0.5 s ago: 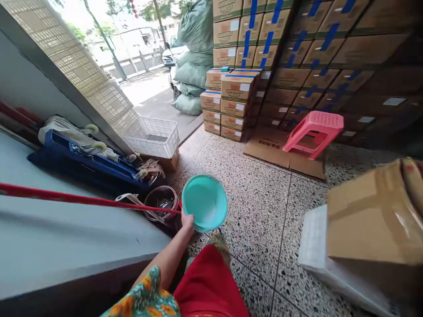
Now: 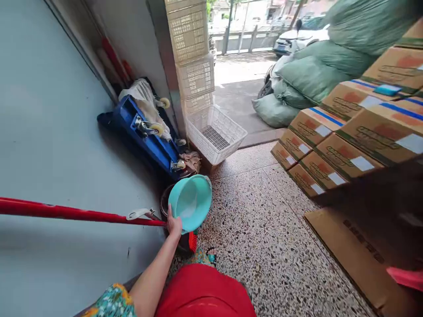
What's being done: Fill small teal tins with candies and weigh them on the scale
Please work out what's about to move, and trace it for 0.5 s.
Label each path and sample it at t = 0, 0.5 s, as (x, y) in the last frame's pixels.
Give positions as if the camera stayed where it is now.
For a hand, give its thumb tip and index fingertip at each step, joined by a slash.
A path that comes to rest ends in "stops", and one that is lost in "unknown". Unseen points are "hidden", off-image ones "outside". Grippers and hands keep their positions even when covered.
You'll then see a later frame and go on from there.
teal plastic basin: (190, 203) (176, 192)
left hand: (177, 217)/(168, 205) (175, 214)/(160, 207)

